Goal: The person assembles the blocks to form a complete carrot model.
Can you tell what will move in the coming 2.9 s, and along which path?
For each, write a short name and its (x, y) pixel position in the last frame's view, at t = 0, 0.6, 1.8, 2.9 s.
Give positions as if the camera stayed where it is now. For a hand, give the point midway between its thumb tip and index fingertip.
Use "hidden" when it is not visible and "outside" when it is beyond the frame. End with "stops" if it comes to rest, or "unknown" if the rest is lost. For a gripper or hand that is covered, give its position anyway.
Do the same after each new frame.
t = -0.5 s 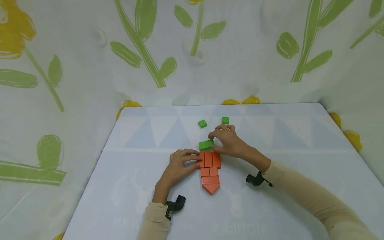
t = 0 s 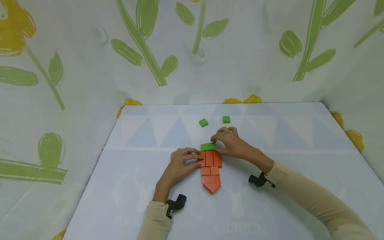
small green square block: (203, 123) (203, 123) (198, 139) (199, 142)
right hand: (213, 146) (212, 136) (198, 138) (227, 118)

